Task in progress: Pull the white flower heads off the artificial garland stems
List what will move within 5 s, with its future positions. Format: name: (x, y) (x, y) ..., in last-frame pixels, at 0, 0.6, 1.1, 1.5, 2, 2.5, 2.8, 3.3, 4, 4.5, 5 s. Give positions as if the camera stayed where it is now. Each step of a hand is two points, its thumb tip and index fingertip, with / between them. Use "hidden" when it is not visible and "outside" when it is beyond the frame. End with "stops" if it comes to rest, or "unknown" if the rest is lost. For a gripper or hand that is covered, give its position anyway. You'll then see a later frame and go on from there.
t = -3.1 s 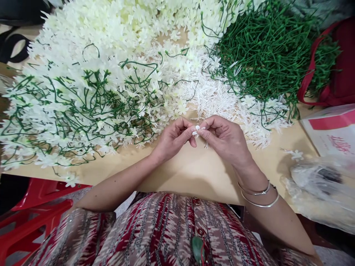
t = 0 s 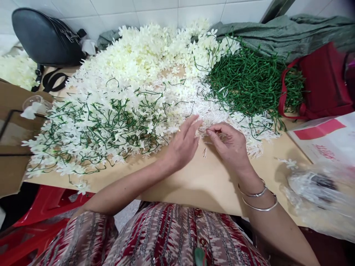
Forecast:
thin green plastic stem: hidden hidden (208, 155) (197, 160) stops
small white flower head: hidden hidden hidden hidden hidden hidden (239, 110) (233, 122) (223, 122) stops
left hand: (197, 138)/(204, 122) (189, 119)/(190, 119) (204, 148)/(206, 150) (201, 143)/(200, 146) (205, 119)/(210, 113) (238, 118)/(238, 115) (236, 109)/(235, 111) (233, 122)/(226, 123) (224, 125)/(231, 118) (228, 125)/(230, 118) (231, 126)/(232, 120)
right hand: (208, 132)/(207, 136) (200, 140)/(199, 137) (231, 122)/(226, 124) (229, 121)/(232, 118) (259, 113)/(269, 116) (225, 142)/(229, 144) (240, 145)/(246, 141) (246, 112)/(248, 113) (228, 121)/(232, 125) (229, 123)/(232, 125) (226, 125)/(222, 130)

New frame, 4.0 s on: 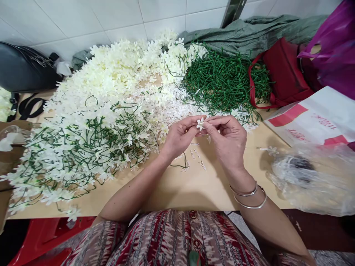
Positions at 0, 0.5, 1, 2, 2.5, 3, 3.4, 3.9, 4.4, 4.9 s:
thin green plastic stem: (183, 163) (183, 163) (183, 163) (183, 163) (183, 163) (183, 163) (183, 163) (186, 161) (180, 142) (182, 152)
small white flower head: (201, 124) (201, 124) (202, 123) (202, 124) (203, 125) (211, 123) (215, 123) (214, 123) (203, 129) (197, 136)
left hand: (203, 127)/(208, 119) (205, 128)/(207, 120) (208, 128)/(209, 121) (205, 125)/(204, 123) (204, 127)/(202, 126) (201, 122)/(201, 118) (187, 149)/(189, 148) (183, 149)/(182, 152) (186, 143)/(179, 146) (189, 145)/(183, 143)
right hand: (205, 123)/(209, 126) (207, 124)/(209, 127) (205, 127)/(201, 133) (205, 125)/(208, 126) (205, 126)/(205, 125) (208, 125)/(215, 128) (210, 123)/(217, 126) (208, 124)/(216, 125) (199, 130)/(204, 129) (193, 137)/(198, 134)

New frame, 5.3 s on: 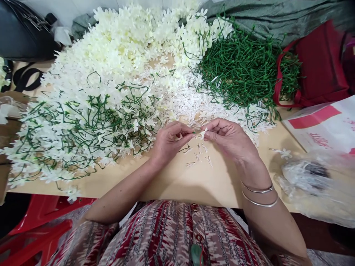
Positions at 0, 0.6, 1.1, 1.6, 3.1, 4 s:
thin green plastic stem: (188, 146) (188, 147) (187, 149) (187, 150) (183, 146) (193, 126)
small white flower head: (204, 133) (199, 136) (195, 139) (194, 140) (203, 133) (209, 130)
left hand: (196, 135)/(192, 135) (195, 137)/(193, 139) (192, 139)/(190, 142) (191, 139)/(191, 143) (183, 157)/(178, 156) (192, 128)/(188, 130)
right hand: (200, 135)/(205, 132) (197, 138)/(201, 136) (193, 140)/(198, 140) (194, 140)/(197, 141) (200, 135)/(205, 131) (206, 132)/(210, 129)

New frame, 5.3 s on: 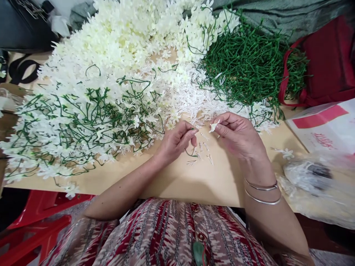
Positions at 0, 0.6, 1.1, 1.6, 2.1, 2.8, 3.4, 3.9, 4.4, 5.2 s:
thin green plastic stem: (190, 150) (191, 151) (190, 152) (190, 153) (190, 153) (190, 153) (193, 148) (195, 153) (194, 140) (198, 132)
small white flower head: (214, 126) (205, 131) (204, 133) (201, 133) (201, 134) (201, 137) (204, 131) (204, 133) (194, 122) hidden
left hand: (197, 131)/(193, 133) (199, 134)/(196, 137) (199, 135)/(196, 139) (198, 136)/(196, 141) (198, 137)/(195, 142) (198, 139)/(196, 145) (197, 132)/(198, 137) (201, 133)/(201, 138) (190, 123)/(191, 126) (200, 136)/(197, 126)
right hand: (212, 127)/(215, 126) (201, 133)/(205, 131) (201, 134)/(205, 132) (197, 136)/(204, 134) (197, 134)/(203, 134) (196, 139)/(204, 137) (204, 130)/(203, 127) (201, 138)/(206, 134) (203, 136)/(205, 129) (206, 128)/(207, 127)

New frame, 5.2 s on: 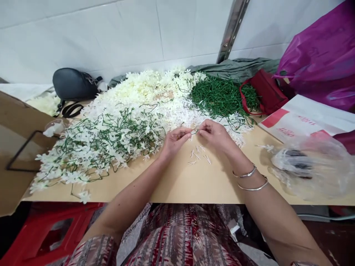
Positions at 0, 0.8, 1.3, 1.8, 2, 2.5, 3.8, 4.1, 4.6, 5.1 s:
thin green plastic stem: (191, 132) (187, 128) (185, 130) (188, 132) (189, 133) (189, 135) (192, 140) stops
small white flower head: hidden (191, 123) (188, 126) (190, 128) (192, 129) (193, 130) hidden hidden hidden hidden
left hand: (194, 135)/(192, 132) (191, 135)/(193, 135) (192, 136)/(196, 134) (195, 138)/(197, 136) (195, 139)/(198, 137) (197, 145)/(196, 144) (202, 117)/(199, 126) (203, 120)/(200, 128) (203, 120)/(199, 128) (203, 125)/(196, 126)
right hand: (199, 133)/(200, 132) (195, 128)/(197, 127) (198, 132)/(198, 130) (198, 136)/(199, 136) (198, 137)/(198, 136) (207, 124)/(208, 123) (204, 118)/(208, 119) (201, 121)/(204, 122) (199, 123)/(202, 124) (199, 126)/(204, 125)

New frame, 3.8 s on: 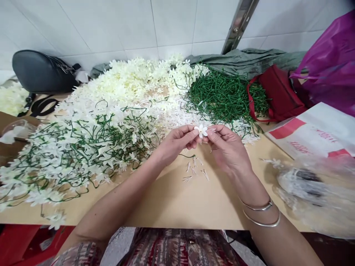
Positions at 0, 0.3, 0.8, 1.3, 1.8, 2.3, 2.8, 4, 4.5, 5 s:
thin green plastic stem: (189, 155) (189, 155) (189, 155) (189, 155) (189, 155) (189, 149) (189, 151) (187, 144) (189, 148) (188, 149)
small white flower head: (201, 131) (202, 133) (199, 135) (200, 138) (212, 133) (208, 133) (203, 138) (202, 143) (196, 146) (196, 146)
left hand: (204, 132)/(199, 140) (204, 135)/(200, 142) (204, 135)/(199, 141) (204, 139)/(195, 139) (186, 151)/(190, 150) (194, 155)/(189, 156) (193, 153)/(189, 151) (187, 146)/(190, 143) (188, 149)/(193, 146) (188, 150)/(193, 147)
right hand: (205, 131)/(209, 131) (202, 135)/(205, 134) (198, 137)/(202, 136) (198, 141)/(205, 140) (205, 135)/(215, 125) (204, 135)/(209, 133) (198, 140)/(203, 137) (198, 146)/(202, 143) (193, 149)/(196, 147) (191, 148)/(196, 147)

